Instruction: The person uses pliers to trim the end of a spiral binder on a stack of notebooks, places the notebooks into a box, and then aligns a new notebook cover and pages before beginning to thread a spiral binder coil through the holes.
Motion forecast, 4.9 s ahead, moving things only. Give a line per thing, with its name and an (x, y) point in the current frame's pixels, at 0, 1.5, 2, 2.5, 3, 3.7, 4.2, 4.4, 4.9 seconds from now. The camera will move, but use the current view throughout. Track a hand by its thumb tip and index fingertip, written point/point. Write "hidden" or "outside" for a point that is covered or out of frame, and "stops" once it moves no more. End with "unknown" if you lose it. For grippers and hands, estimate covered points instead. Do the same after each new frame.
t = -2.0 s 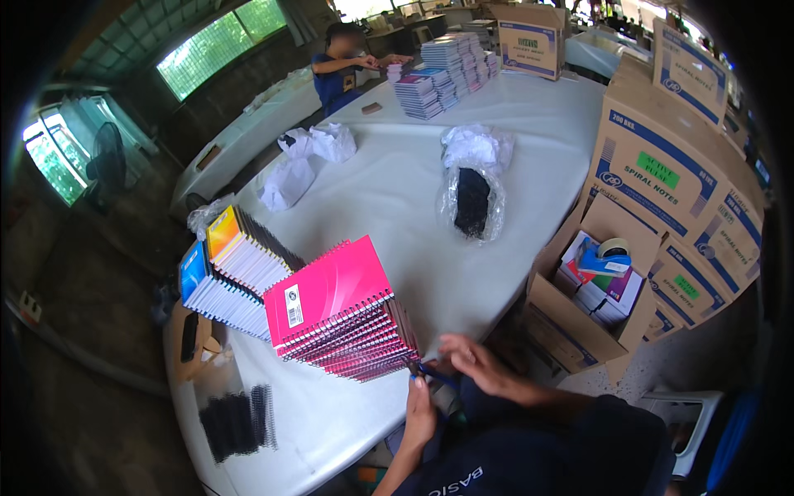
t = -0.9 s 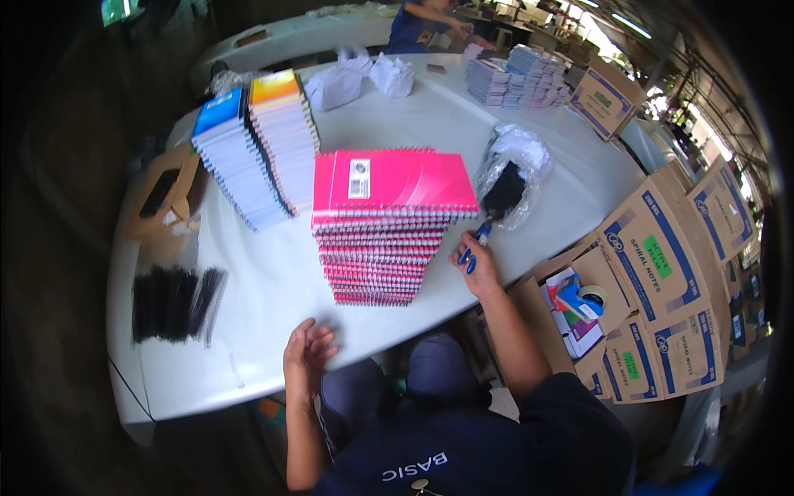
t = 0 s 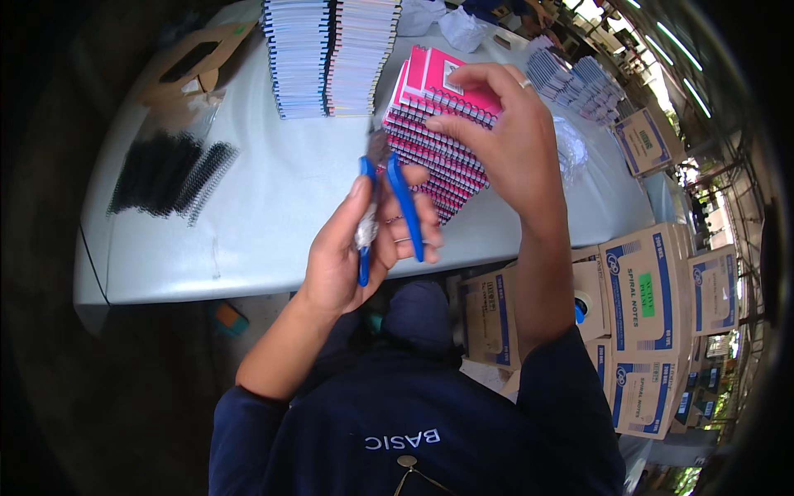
blue-handled cutting pliers: (382, 192) (385, 172) (380, 181) (375, 181) (379, 192) (376, 191) (370, 190) (369, 178) (367, 186)
stack of pink spiral notebooks: (440, 134) (440, 134) (440, 134) (437, 136) (434, 136) (432, 133) (432, 134) (427, 138) (425, 139)
left hand: (341, 174)/(420, 176) (352, 149)/(422, 171) (343, 157)/(421, 173) (345, 156)/(419, 177) (345, 167)/(416, 179) (346, 171)/(412, 187) (347, 168)/(408, 187) (381, 180)/(367, 187) (377, 188)/(364, 189)
right hand: (441, 113)/(458, 83) (441, 119)/(443, 84) (446, 136)/(447, 84) (437, 138)/(433, 84) (432, 162)/(431, 82) (441, 150)/(426, 75) (438, 150)/(426, 79) (433, 152)/(421, 75) (432, 154)/(430, 75)

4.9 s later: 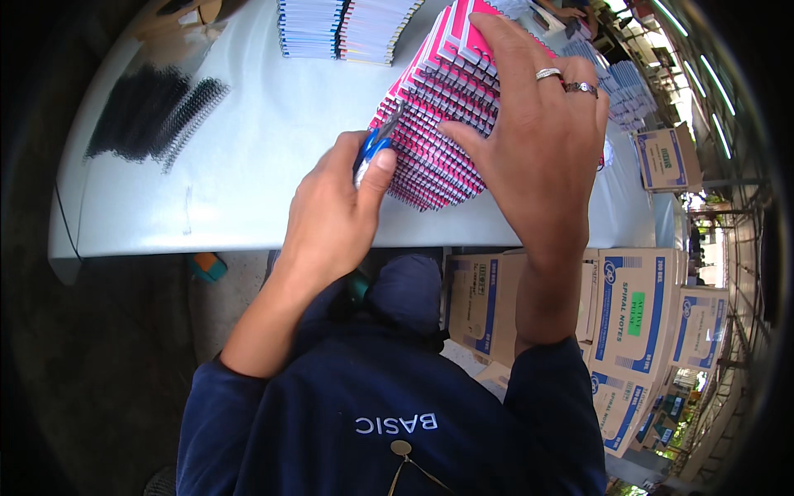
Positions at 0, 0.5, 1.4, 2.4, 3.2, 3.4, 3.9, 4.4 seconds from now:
blue-handled cutting pliers: (376, 145) (385, 134) (364, 148) (364, 189) (352, 189) (347, 178) (358, 185) (360, 193)
left hand: (388, 151)/(370, 147) (384, 144)/(403, 157) (368, 150)/(361, 156) (321, 161)/(412, 180) (307, 154)/(391, 180) (312, 153)/(388, 168) (331, 155)/(393, 189) (336, 167)/(388, 190)
right hand: (467, 122)/(494, 24) (515, 74)/(527, 32) (463, 122)/(484, 22) (466, 120)/(489, 20) (464, 122)/(487, 18) (475, 128)/(492, 28) (468, 121)/(491, 19) (471, 128)/(488, 22)

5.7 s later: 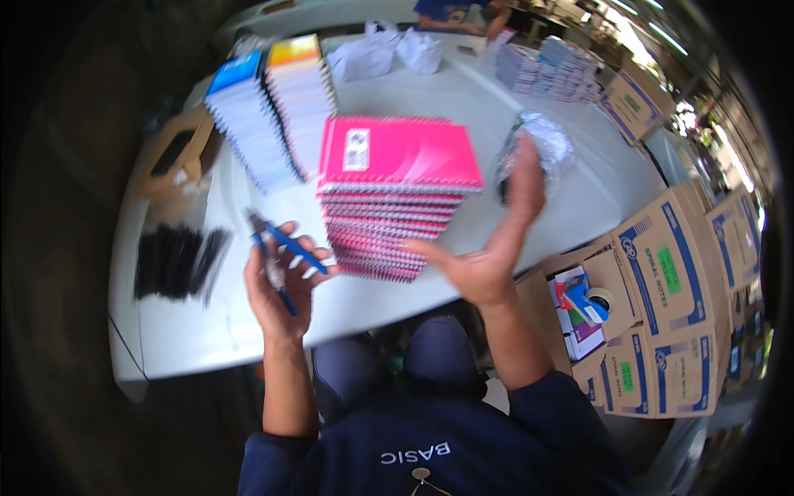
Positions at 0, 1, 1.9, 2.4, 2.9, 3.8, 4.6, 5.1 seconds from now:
blue-handled cutting pliers: (280, 253) (338, 287) (335, 292) (340, 280) (338, 277) (341, 275) (344, 275) (338, 295)
stack of pink spiral notebooks: (395, 192) (407, 194) (410, 196) (409, 204) (411, 204) (408, 207) (420, 198) (420, 199)
left hand: (250, 249)/(291, 227) (316, 276)/(358, 282) (311, 278)/(358, 282) (333, 281)/(350, 285) (333, 277)/(349, 281) (342, 280)/(354, 283) (339, 284)/(358, 293) (319, 279)/(359, 286)
right hand: (403, 238)/(488, 149) (398, 261)/(419, 210) (400, 262)/(423, 211) (397, 263)/(419, 215) (396, 263)/(417, 215) (397, 262)/(419, 213) (406, 273)/(434, 220) (398, 274)/(415, 229)

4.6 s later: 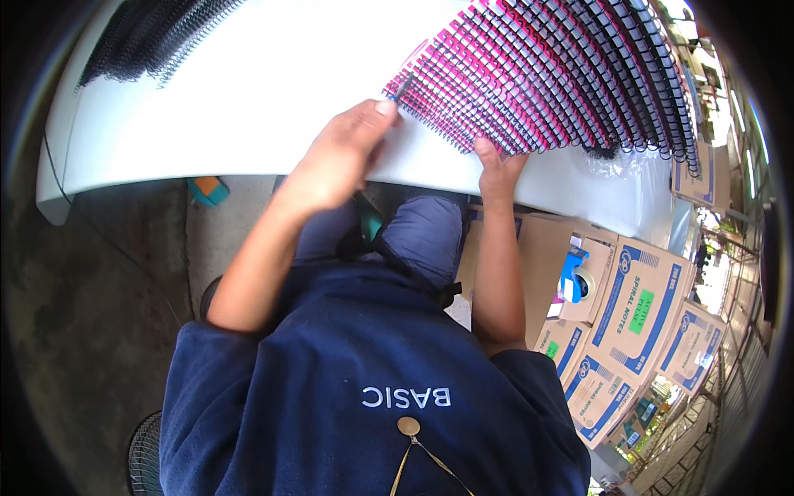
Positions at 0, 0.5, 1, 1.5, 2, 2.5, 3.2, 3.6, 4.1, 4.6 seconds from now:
blue-handled cutting pliers: (395, 97) (377, 119) (378, 125) (382, 124) (385, 124) (385, 97) (371, 124) (366, 124) (375, 95) (370, 93)
stack of pink spiral notebooks: (540, 77) (541, 78) (538, 78) (536, 82) (531, 89) (530, 92) (525, 89) (511, 88) (483, 91) (460, 99)
left hand: (390, 104)/(394, 129) (359, 85)/(416, 123) (364, 89)/(417, 127) (362, 91)/(417, 123) (363, 97)/(421, 124) (388, 106)/(364, 125) (364, 92)/(397, 131) (348, 88)/(403, 129) (371, 103)/(351, 125) (366, 104)/(339, 119)
right hand: (472, 140)/(523, 105) (456, 134)/(501, 99) (453, 134)/(498, 100) (455, 135)/(495, 100) (451, 136)/(493, 103) (454, 137)/(500, 103) (443, 135)/(468, 113) (435, 135)/(493, 99) (437, 132)/(464, 106) (434, 129)/(480, 99)

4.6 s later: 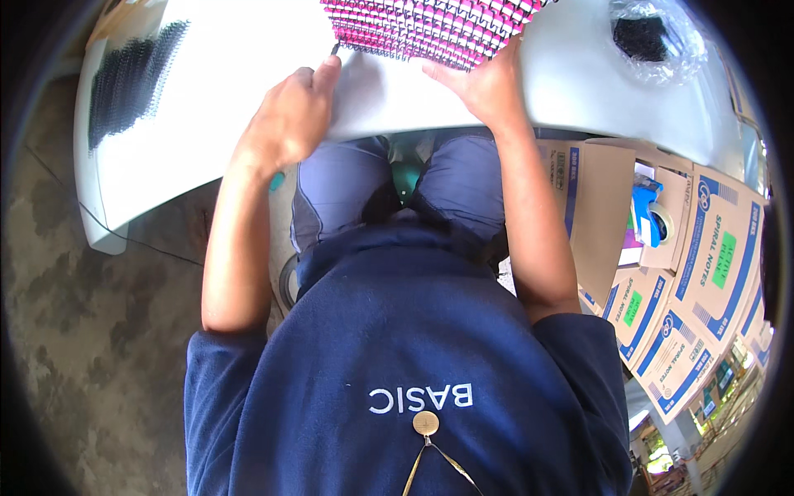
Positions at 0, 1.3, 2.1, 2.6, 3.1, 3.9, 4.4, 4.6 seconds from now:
blue-handled cutting pliers: (334, 52) (317, 90) (204, 64) stops
stack of pink spiral notebooks: (434, 22) (431, 36) outside outside outside hidden hidden hidden
left hand: (328, 66)/(319, 88) (304, 60)/(360, 85) (372, 86)/(318, 56) (456, 90)/outside outside outside outside outside
right hand: (421, 63)/(457, 14) (422, 61)/outside (424, 81)/(521, 2) (476, 62)/(487, 24) (466, 2)/outside outside outside outside

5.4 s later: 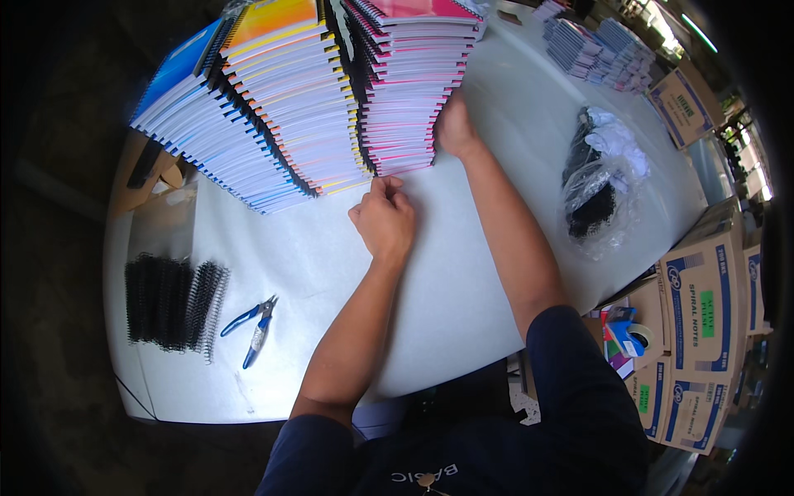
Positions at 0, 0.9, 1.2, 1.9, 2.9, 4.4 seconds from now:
stack of pink spiral notebooks: (407, 77) (399, 73) (401, 74) (387, 85) stops
blue tape dispenser with tape roll: (627, 335) (627, 335) (627, 335) (627, 335) (627, 335) (623, 355)
left hand: (395, 196)/(396, 187) (397, 198)/(400, 188) (398, 197)/(402, 187) (388, 188)/(388, 179) (416, 210)/(398, 184) (407, 210)/(392, 186)
right hand: (451, 73)/(418, 67) (477, 2)/outside outside (573, 175)/(568, 117) (586, 367)/(585, 359) (622, 375)/(640, 360)

